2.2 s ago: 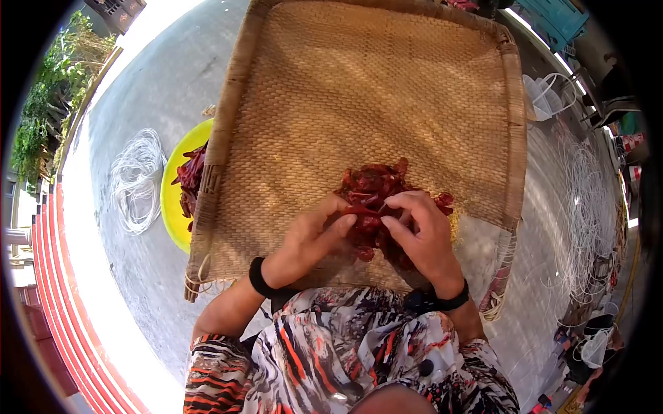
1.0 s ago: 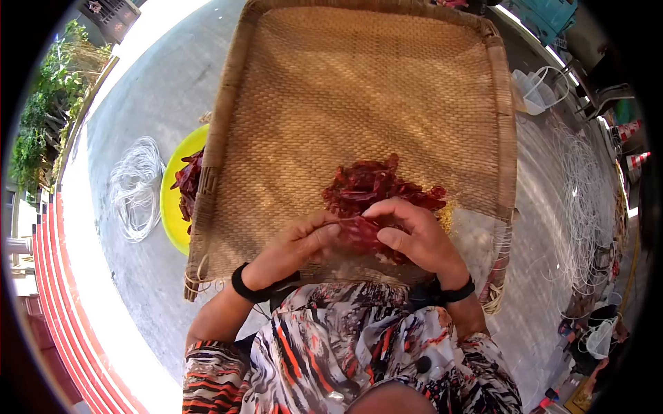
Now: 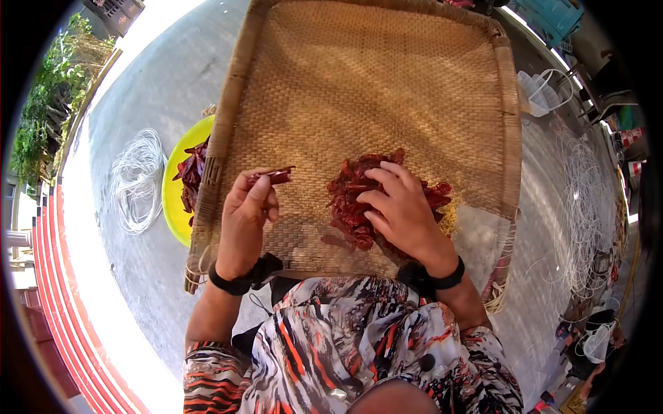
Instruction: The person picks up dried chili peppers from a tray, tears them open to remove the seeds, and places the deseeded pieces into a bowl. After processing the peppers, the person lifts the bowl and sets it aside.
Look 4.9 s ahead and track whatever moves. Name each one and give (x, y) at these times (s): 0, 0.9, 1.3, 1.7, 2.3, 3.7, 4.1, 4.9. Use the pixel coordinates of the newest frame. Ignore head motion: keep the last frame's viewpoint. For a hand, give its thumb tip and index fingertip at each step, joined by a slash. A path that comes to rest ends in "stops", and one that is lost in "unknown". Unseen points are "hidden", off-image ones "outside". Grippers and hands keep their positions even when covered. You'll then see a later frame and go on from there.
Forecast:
dried red chili pepper: (272, 177) (344, 225) (203, 206) hidden hidden hidden hidden hidden
dried red chili pepper: hidden hidden (421, 201) (363, 222) (196, 167) hidden hidden hidden
dried red chili pepper: hidden hidden hidden hidden hidden (410, 224) (381, 233) (213, 166)
left hand: (262, 178)/(275, 172) (318, 217)/(321, 222) (183, 181)/(193, 176) (355, 233)/(358, 218) (186, 185)/(184, 174) (327, 234)/(334, 220) (374, 234)/(379, 221) (197, 168)/(204, 161)
right hand: (370, 214)/(366, 198) (371, 224)/(368, 206) (439, 206)/(437, 194) (388, 233)/(387, 214) (387, 195)/(399, 193) (420, 237)/(426, 230) (390, 241)/(392, 231) (397, 195)/(396, 178)

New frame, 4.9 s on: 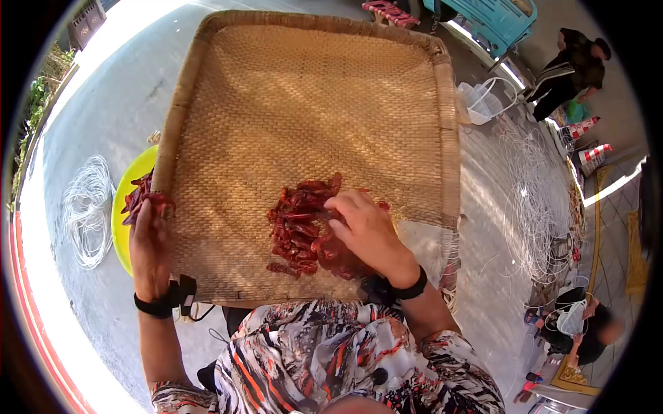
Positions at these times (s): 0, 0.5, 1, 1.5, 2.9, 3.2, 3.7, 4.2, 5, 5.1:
dried red chili pepper: hidden hidden hidden hidden hidden hidden (308, 181) (285, 229) hidden hidden
left hand: (143, 204)/(148, 196) (225, 234)/(227, 216) (279, 235)/(280, 217) (266, 236)/(265, 219) (272, 227)/(271, 216) (231, 223)/(230, 229) (154, 214)/(148, 198) (275, 235)/(277, 228) (174, 221)/(173, 206) (240, 241)/(241, 226)
right hand: (336, 220)/(333, 204) (319, 213)/(322, 201) (298, 254)/(302, 239) (310, 254)/(304, 230) (282, 235)/(287, 226) (286, 231)/(290, 218) (301, 215)/(302, 208) (292, 237)/(292, 223) (301, 230)/(305, 219) (289, 240)/(291, 228)

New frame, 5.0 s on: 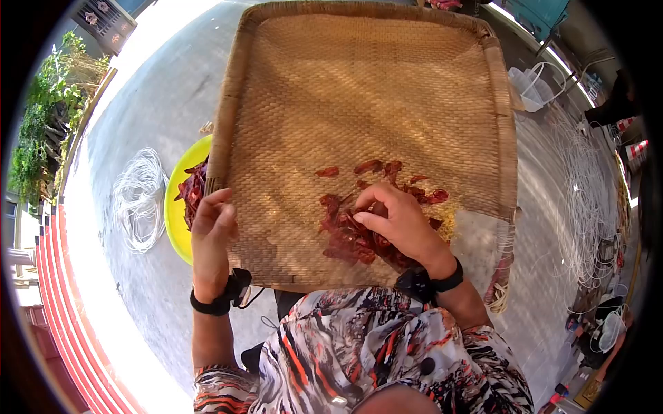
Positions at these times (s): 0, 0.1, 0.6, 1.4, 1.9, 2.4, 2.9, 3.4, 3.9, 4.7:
left hand: (230, 207)/(229, 192) (298, 227)/(299, 212) (216, 197)/(221, 196) (287, 220)/(288, 216) (223, 215)/(214, 197) (335, 232)/(333, 218) (189, 199)/(192, 193) (315, 233)/(314, 226) (190, 207)/(184, 195) (320, 249)/(318, 244)
right hand: (360, 217)/(364, 205) (348, 227)/(350, 214) (362, 222)/(359, 205) (351, 218)/(349, 195) (371, 189)/(363, 174) (348, 225)/(341, 208) (366, 206)/(360, 195) (325, 239)/(326, 229) (338, 192)/(325, 178) (330, 249)/(325, 234)

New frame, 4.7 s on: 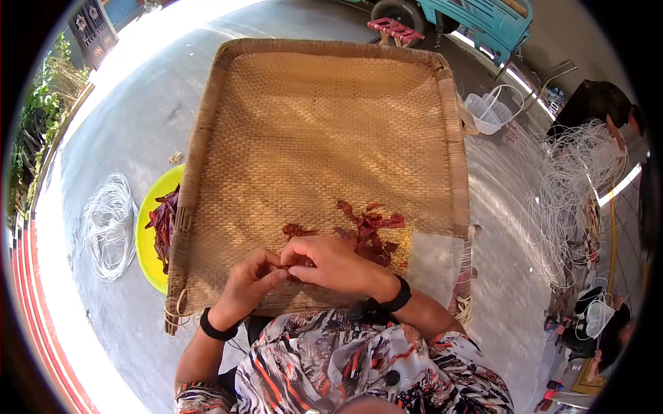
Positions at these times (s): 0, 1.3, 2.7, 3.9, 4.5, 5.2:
dried red chili pepper: (290, 266) (323, 249) (322, 260) hidden hidden hidden
left hand: (284, 273)/(282, 268) (313, 250)/(309, 248) (315, 260)/(317, 258) (325, 263)/(327, 257) (195, 230)/(193, 216) (256, 246)/(258, 247)
right hand: (294, 271)/(288, 259) (332, 255)/(331, 242) (331, 259)/(327, 252) (333, 268)/(337, 258) (346, 213)/(352, 204) (325, 241)/(325, 227)

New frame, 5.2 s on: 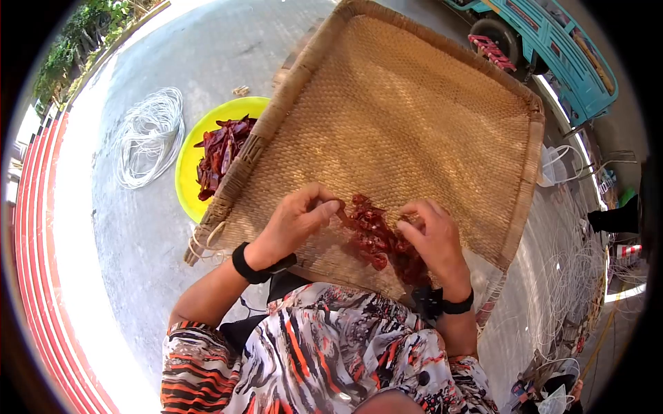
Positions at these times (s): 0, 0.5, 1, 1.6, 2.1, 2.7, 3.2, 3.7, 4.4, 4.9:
dried red chili pepper: hidden hidden hidden hidden hidden (408, 223) (397, 238) (354, 207) hidden hidden
dried red chili pepper: hidden hidden hidden hidden hidden hidden hidden (373, 285) (373, 261) (291, 179)
left hand: (337, 205)/(334, 206) (265, 175)/(264, 161) (373, 262)/(383, 248) (407, 237)/(412, 231) (247, 145)/(257, 137) (378, 229)/(381, 199) (391, 230)/(388, 229) (340, 193)/(338, 193) (354, 269)/(361, 239) (269, 173)/(273, 169)
right hand: (403, 225)/(407, 211) (442, 212)/(445, 210) (434, 239)/(436, 228) (401, 247)/(408, 222) (427, 225)/(439, 218) (409, 235)/(418, 216) (395, 250)/(399, 231) (393, 281)/(395, 269) (386, 277)/(392, 270) (444, 269)/(451, 256)

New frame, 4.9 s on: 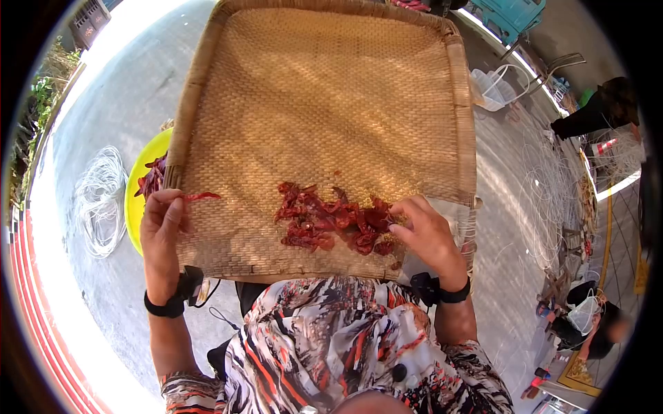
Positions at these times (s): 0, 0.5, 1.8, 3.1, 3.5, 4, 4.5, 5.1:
dried red chili pepper: hidden hidden hidden hidden hidden hidden (317, 241) (136, 179)
left hand: (176, 199)/(180, 194) (209, 216)/(206, 193) (208, 221)/(203, 199) (187, 220)/(179, 201) (309, 241)/(306, 224) (162, 187)/(152, 173) (304, 250)/(306, 220) (139, 190)/(130, 182)
right hand: (395, 227)/(398, 212) (392, 229)/(397, 217) (388, 252)/(388, 240) (360, 232)/(366, 220) (333, 228)/(336, 214) (347, 228)/(345, 212) (331, 244)/(326, 228) (377, 241)/(376, 231)

